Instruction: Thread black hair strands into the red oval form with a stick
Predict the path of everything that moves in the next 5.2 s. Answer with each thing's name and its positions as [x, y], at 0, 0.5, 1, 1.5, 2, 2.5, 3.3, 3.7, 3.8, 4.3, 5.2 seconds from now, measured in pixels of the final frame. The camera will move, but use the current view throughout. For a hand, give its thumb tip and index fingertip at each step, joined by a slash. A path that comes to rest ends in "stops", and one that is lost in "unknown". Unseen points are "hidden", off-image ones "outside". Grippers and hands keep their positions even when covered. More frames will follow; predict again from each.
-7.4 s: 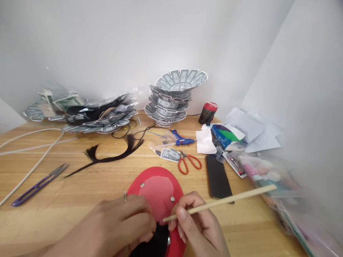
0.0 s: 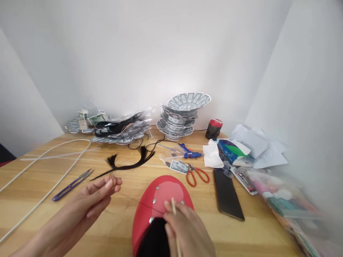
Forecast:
thin wooden stick with hook tip: [176, 230] [166, 212] [156, 195] [224, 186] [210, 194] [223, 198] [232, 197] [229, 197] [230, 197] [185, 200] [206, 202]
thin wisp of black hair strands: [137, 201] [121, 145] [151, 154] [169, 151] [182, 160] [185, 175] [179, 158] [178, 157] [179, 158] [167, 168] [163, 160]

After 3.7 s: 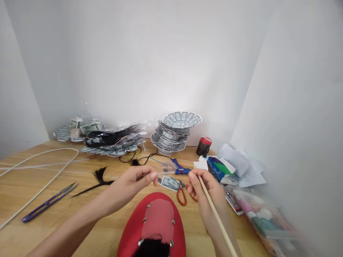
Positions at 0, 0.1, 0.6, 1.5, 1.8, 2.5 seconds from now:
thin wooden stick with hook tip: [217, 215] [217, 215] [177, 219] [197, 220] [188, 222] [213, 229]
thin wisp of black hair strands: [173, 174] [173, 175] [162, 184] [158, 177] [163, 181] [173, 192]
left hand: [160, 172]/[153, 186] [159, 175]/[154, 189] [165, 183]/[156, 197] [160, 163]/[153, 175] [168, 174]/[165, 187] [168, 193]/[161, 209]
right hand: [189, 170]/[187, 177] [191, 170]/[190, 177] [165, 191]/[159, 181] [163, 183]/[160, 188] [163, 184]/[162, 183] [178, 184]/[178, 193]

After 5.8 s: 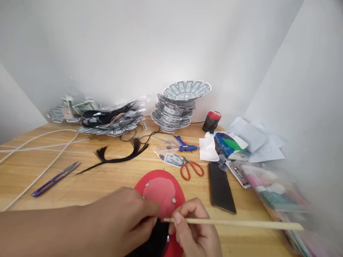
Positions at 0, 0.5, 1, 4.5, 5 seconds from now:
thin wooden stick with hook tip: hidden [225, 215] [217, 208] [223, 219] [216, 213]
thin wisp of black hair strands: hidden hidden [121, 208] [127, 225] [131, 217]

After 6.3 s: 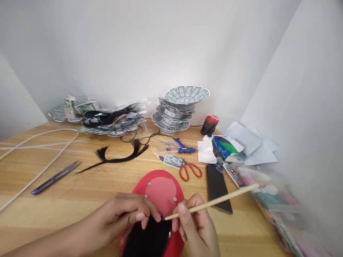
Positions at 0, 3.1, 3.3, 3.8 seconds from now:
thin wisp of black hair strands: [135, 218] [95, 155] [92, 154] hidden
left hand: [151, 213]/[158, 227] [94, 140]/[100, 153] [94, 143]/[102, 156] unknown

